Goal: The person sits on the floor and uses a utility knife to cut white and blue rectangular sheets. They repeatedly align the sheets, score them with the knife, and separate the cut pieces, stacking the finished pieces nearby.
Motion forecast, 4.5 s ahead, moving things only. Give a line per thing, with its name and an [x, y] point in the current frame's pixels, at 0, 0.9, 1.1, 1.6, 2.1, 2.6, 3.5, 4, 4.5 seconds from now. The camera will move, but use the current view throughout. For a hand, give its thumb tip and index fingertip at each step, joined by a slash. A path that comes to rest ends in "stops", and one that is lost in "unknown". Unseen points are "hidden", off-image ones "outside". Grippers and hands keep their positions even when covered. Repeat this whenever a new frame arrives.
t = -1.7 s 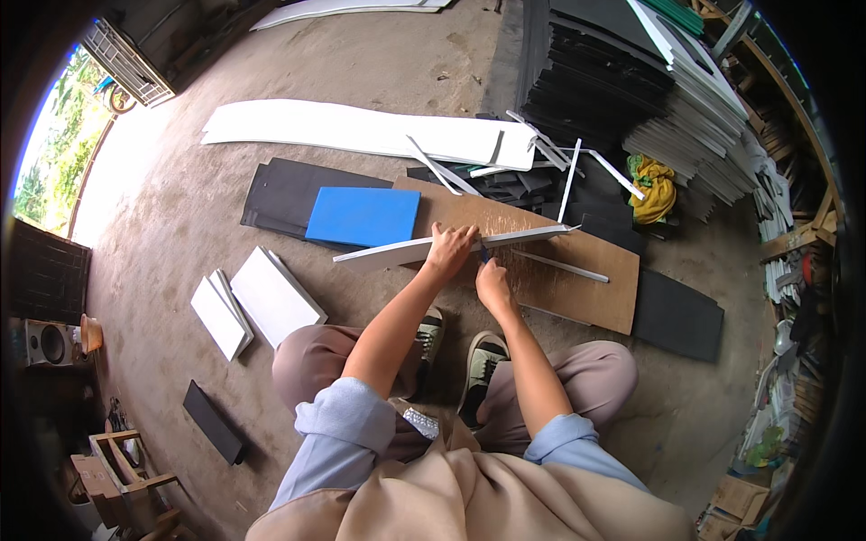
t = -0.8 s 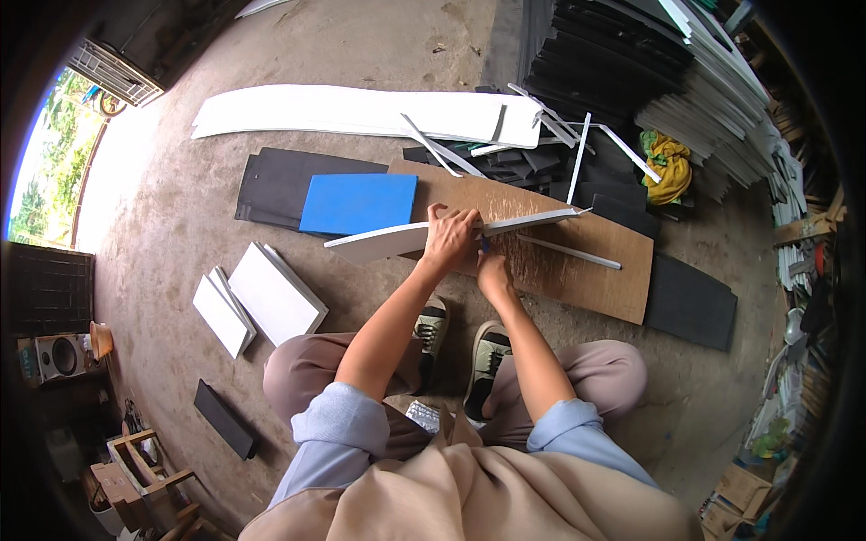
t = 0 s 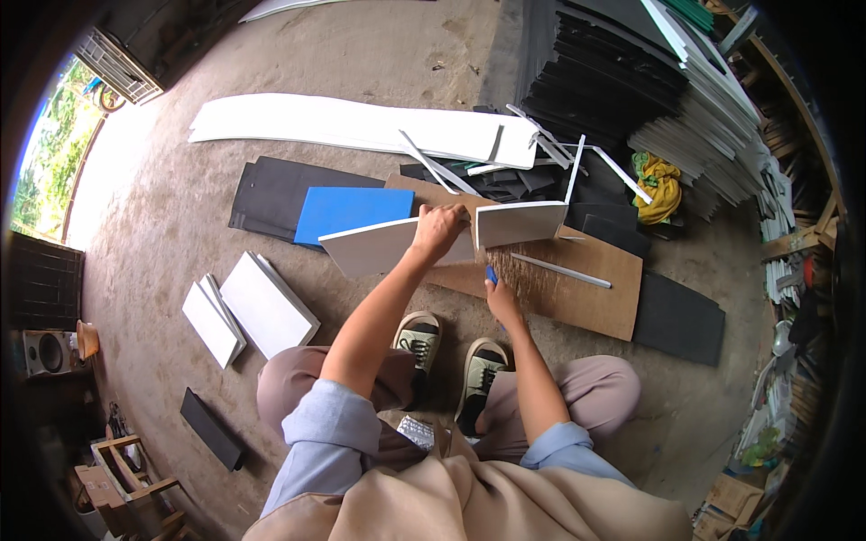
blue utility knife: [491, 275] [602, 177] [609, 163] [532, 172] [523, 183] [519, 186] [531, 208] [526, 233] [476, 271]
long white foam sheet: [395, 248] [456, 244] [471, 254] [397, 257] [398, 254] [406, 282] [410, 254] [394, 246] [388, 269]
left hand: [469, 221]/[463, 215] [433, 132]/[464, 140] [430, 146]/[450, 137] [400, 164]/[398, 129] [422, 185]/[424, 156] [471, 218]/[477, 190] [457, 187]/[433, 137] [447, 236]/[453, 201] [448, 275]/[447, 259]
right hand: [490, 277]/[496, 281] [561, 170]/[581, 178] [562, 150]/[585, 161] [486, 197]/[512, 190] [491, 207]/[509, 204] [481, 208]/[501, 200] [492, 233]/[513, 220] [515, 204]/[513, 220] [477, 272]/[476, 278]

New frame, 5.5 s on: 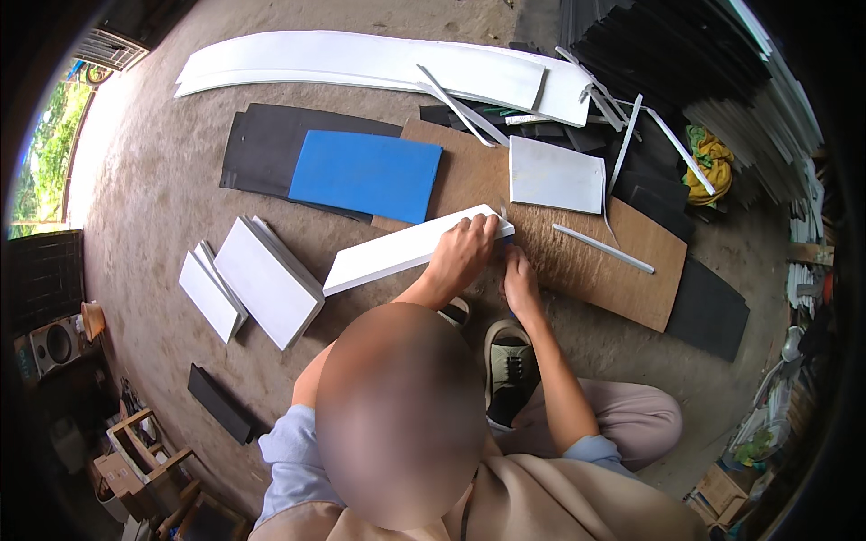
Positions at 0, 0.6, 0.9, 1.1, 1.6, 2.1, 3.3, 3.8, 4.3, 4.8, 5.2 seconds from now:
blue utility knife: [509, 246] [507, 241] [516, 251] [516, 251] [516, 249] [518, 256] [540, 232] [542, 216] [532, 214] [655, 201] [652, 234]
long white foam sheet: [413, 249] [411, 250] [414, 250] [412, 251] [414, 250] [415, 254] [419, 260] [419, 261] [413, 256] [508, 196] [448, 243]
left hand: [484, 243]/[485, 224] [482, 242]/[487, 222] [479, 240]/[489, 216] [482, 240]/[488, 222] [479, 240]/[488, 221] [481, 246]/[485, 225] [482, 248]/[484, 227] [486, 251]/[487, 230] [466, 240]/[469, 221] [556, 200]/[536, 132] [543, 160]/[537, 131]
right hand: [512, 247]/[504, 251] [514, 248]/[507, 253] [523, 258]/[517, 270] [521, 260]/[517, 270] [519, 255]/[517, 267] [520, 263]/[520, 275] [520, 234]/[524, 246] [515, 225]/[528, 225] [515, 207]/[514, 215] [599, 222]/[628, 206] [651, 215]/[625, 235]

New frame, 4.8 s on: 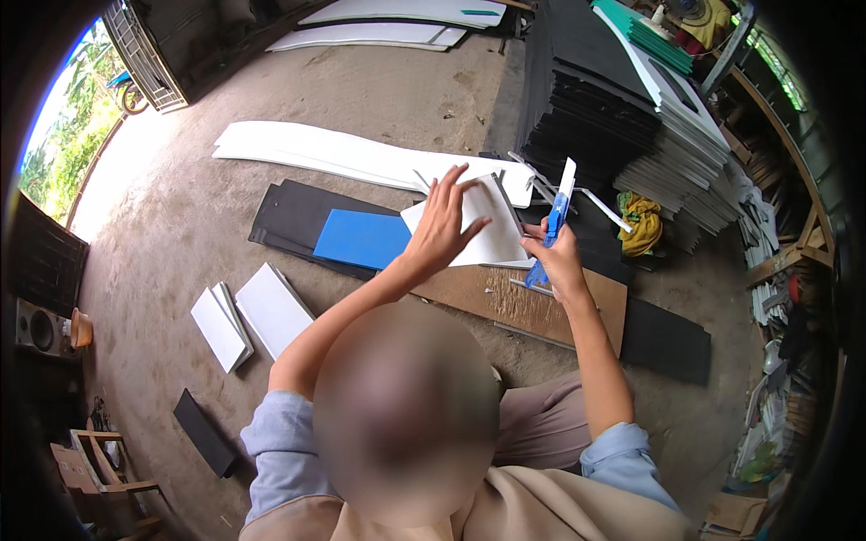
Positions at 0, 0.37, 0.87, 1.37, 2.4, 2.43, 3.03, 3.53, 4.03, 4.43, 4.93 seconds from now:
blue utility knife: [555, 222] [559, 243] [507, 273] [473, 269] [464, 272] [464, 270] [468, 267] [468, 270] [474, 277] [485, 296] [472, 277]
long white foam sheet: [467, 227] [433, 263] [416, 292] [402, 292] stops
left hand: [491, 223]/[478, 189] [485, 207]/[483, 195] [454, 254]/[454, 245] [442, 258]/[446, 241] [450, 268]/[443, 249] [450, 268]/[443, 249] [450, 267]/[443, 252] [450, 267]/[450, 252] stops
right hand: [523, 241]/[539, 229] [553, 229]/[544, 251] [504, 263]/[498, 273] [467, 267]/[474, 270] [459, 264]/[466, 265] [459, 263]/[466, 264] [464, 265]/[470, 268] [463, 266]/[469, 271] [464, 265]/[469, 271] [472, 284]/[480, 290] [465, 270]/[470, 275]

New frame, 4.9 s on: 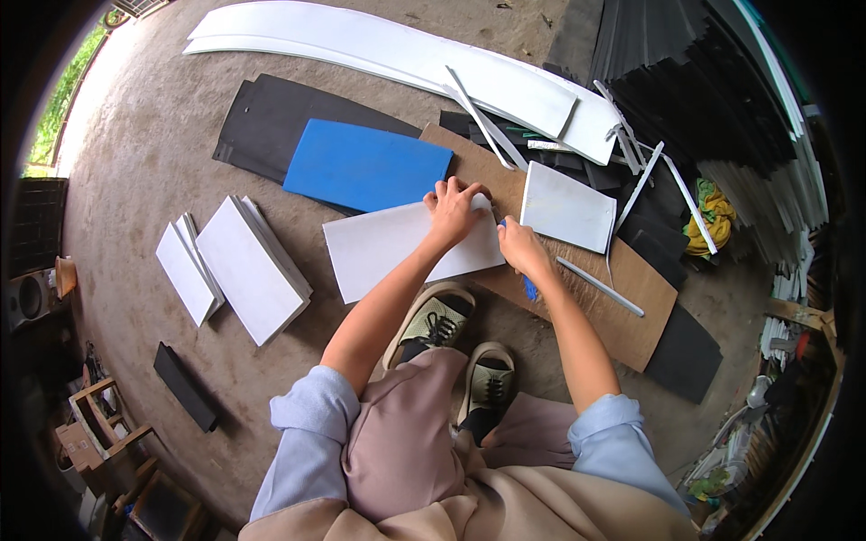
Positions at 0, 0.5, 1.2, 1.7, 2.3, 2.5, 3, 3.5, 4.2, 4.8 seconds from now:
blue utility knife: [509, 237] [508, 238] [516, 261] [519, 282] [507, 234] [504, 236] [510, 244] [519, 278] [542, 216] [724, 308]
long white foam sheet: [411, 246] [410, 247] [410, 246] [410, 247] [412, 247] [408, 246] [411, 247] [411, 245] [444, 253] [548, 340]
left hand: [482, 214]/[485, 196] [482, 215]/[485, 197] [482, 214]/[485, 198] [482, 214]/[485, 198] [484, 215]/[486, 197] [483, 215]/[485, 197] [483, 215]/[486, 197] [483, 214]/[485, 195] [497, 214]/[486, 181] [668, 299]/[677, 250]
right hand: [501, 226]/[506, 232] [501, 226]/[506, 234] [507, 246]/[512, 251] [511, 267]/[517, 272] [501, 224]/[508, 229] [499, 226]/[507, 230] [499, 225]/[506, 233] [511, 265]/[518, 273] [510, 215]/[525, 203] [699, 296]/[721, 283]

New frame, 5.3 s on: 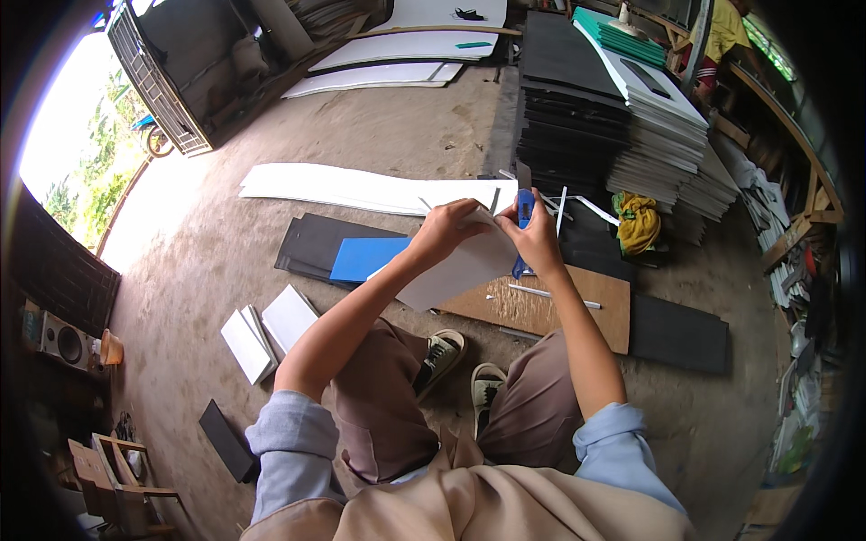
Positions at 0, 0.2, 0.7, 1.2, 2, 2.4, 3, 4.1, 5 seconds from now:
blue utility knife: [524, 216] [522, 214] [500, 217] [502, 225] [493, 234] [517, 225] [490, 287] [482, 312] [471, 311]
long white foam sheet: [449, 262] [449, 265] [444, 258] [435, 263] [423, 262] [433, 247] [413, 295] [408, 305] [410, 304]
left hand: [482, 231]/[478, 212] [476, 228]/[468, 212] [444, 218]/[439, 205] [441, 220]/[438, 207] [438, 216]/[430, 193] [480, 256]/[470, 209] [450, 286]/[454, 267] [447, 306]/[454, 285] [447, 306]/[453, 289]
right hand: [500, 217]/[513, 207] [497, 214]/[512, 204] [473, 220]/[489, 210] [475, 223]/[491, 219] [468, 235]/[483, 226] [492, 217]/[507, 218] [484, 278]/[481, 276] [481, 313]/[484, 324] [471, 315]/[476, 323]

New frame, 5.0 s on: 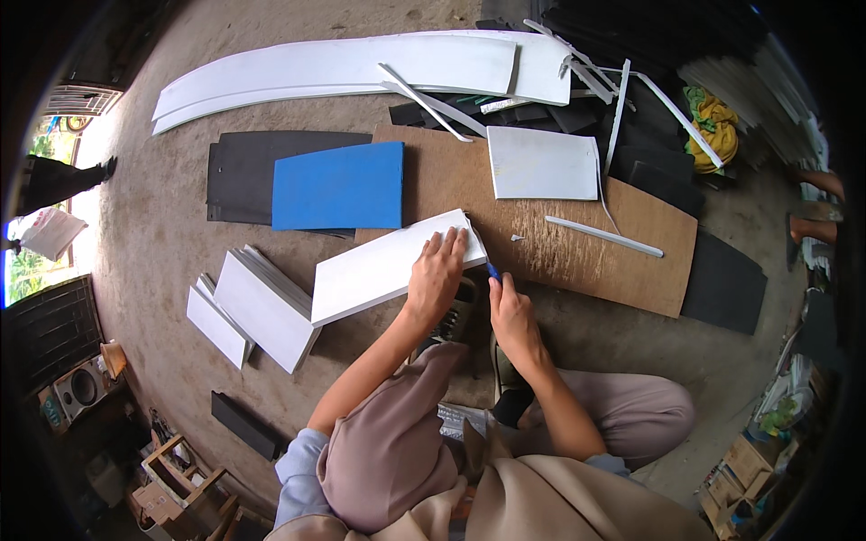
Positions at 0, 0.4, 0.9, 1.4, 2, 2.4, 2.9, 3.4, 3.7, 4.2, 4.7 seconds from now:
blue utility knife: [492, 272] [493, 288] [502, 279] [495, 268] [498, 278] [495, 279] [502, 275] [495, 260] [497, 260] [486, 242] [480, 225]
long white foam sheet: [395, 266] [392, 265] [393, 265] [394, 265] [397, 269] [393, 264] [395, 266] [395, 265] [397, 264] [390, 232] [387, 231]
left hand: [454, 260]/[459, 231] [450, 253]/[459, 224] [454, 261]/[463, 225] [452, 259]/[462, 228] [453, 258]/[463, 229] [456, 255]/[461, 224] [456, 254]/[461, 223] [456, 257]/[461, 226] [454, 257]/[463, 226] [469, 247]/[451, 200] [469, 246]/[453, 193]
right hand: [493, 282]/[499, 288] [492, 289]/[497, 295] [503, 290]/[508, 294] [495, 277]/[501, 283] [496, 287]/[502, 292] [494, 285]/[499, 288] [502, 284]/[506, 291] [495, 269]/[501, 275] [495, 268]/[502, 272] [486, 247]/[495, 252] [481, 235]/[489, 219]

